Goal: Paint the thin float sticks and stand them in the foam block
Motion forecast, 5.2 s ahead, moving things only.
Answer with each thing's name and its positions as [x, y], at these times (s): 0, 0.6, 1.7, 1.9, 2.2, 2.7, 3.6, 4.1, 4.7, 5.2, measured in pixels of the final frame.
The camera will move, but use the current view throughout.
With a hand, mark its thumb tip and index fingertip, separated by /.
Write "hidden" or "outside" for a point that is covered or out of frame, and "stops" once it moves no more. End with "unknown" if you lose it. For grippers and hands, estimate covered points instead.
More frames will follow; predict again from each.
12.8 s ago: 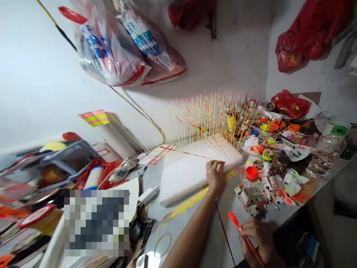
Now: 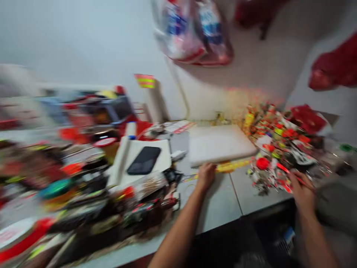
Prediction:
orange paintbrush: [296, 177] [278, 157] [276, 161] [275, 160] [274, 159] [279, 160] hidden hidden [299, 180] [288, 201]
thin float stick: hidden hidden hidden hidden hidden hidden [243, 187] [244, 191] [240, 188] [233, 184]
left hand: [216, 169]/[220, 169] [214, 168]/[216, 169] [215, 168]/[217, 169] [215, 168]/[217, 169] [215, 168]/[217, 169] [215, 168]/[217, 169] [223, 192]/[228, 190] [225, 196]/[229, 196] [218, 193]/[224, 193] [217, 188]/[219, 188]
right hand: [290, 168]/[290, 169] [269, 156]/[270, 161] [270, 160]/[269, 162] [267, 161]/[266, 162] [266, 159]/[267, 162] [272, 158]/[272, 161] unknown

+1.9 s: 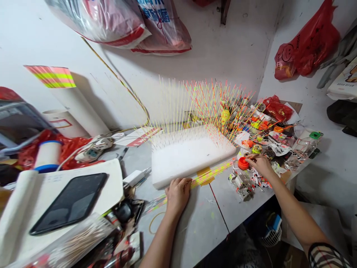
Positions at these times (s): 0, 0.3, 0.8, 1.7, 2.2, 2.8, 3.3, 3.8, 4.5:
orange paintbrush: [254, 156] [253, 155] [258, 156] hidden hidden [278, 175] [272, 199] [264, 204] [260, 202]
thin float stick: hidden hidden hidden [224, 201] [226, 204] [220, 202] [212, 199] stops
left hand: [189, 182]/[192, 182] [189, 182]/[192, 182] [190, 181]/[192, 182] [199, 216]/[207, 209] [203, 219]/[208, 215] [193, 219]/[201, 215] [191, 212]/[194, 211] [187, 216]/[192, 213] [188, 215]/[192, 210]

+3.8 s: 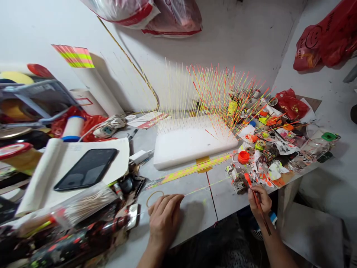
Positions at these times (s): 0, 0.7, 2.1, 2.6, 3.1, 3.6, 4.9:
orange paintbrush: [257, 202] [253, 199] [256, 198] [245, 208] [243, 204] [242, 211] [227, 211]
right hand: [250, 191]/[251, 191] [247, 188]/[247, 189] [250, 187]/[250, 187] [240, 196]/[239, 195] [238, 193]/[237, 192] [236, 200]/[234, 199] [224, 203]/[222, 202]

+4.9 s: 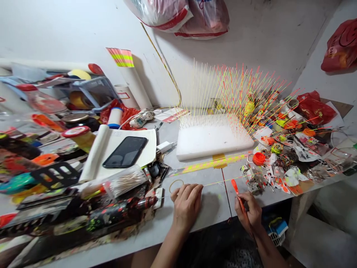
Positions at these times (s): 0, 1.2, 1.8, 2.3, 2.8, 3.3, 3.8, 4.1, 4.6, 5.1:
orange paintbrush: [242, 208] [233, 211] [233, 213] [224, 212] [225, 213] [215, 219] [215, 218] [216, 217] [205, 225] [205, 221]
thin float stick: [217, 183] [215, 184] [215, 184] [213, 185] [213, 185] [206, 188] stops
left hand: [198, 189]/[203, 187] [198, 190]/[203, 189] [198, 190]/[203, 189] [198, 191]/[202, 189] [197, 190]/[202, 189] [184, 195]/[190, 194] stops
right hand: [239, 199]/[237, 198] [230, 203]/[227, 202] [230, 207]/[228, 206] [222, 207]/[219, 205] [222, 209]/[220, 207] [213, 214]/[209, 213] [212, 209]/[209, 208] [214, 210]/[211, 208] [205, 217]/[199, 217] [204, 212]/[199, 211]

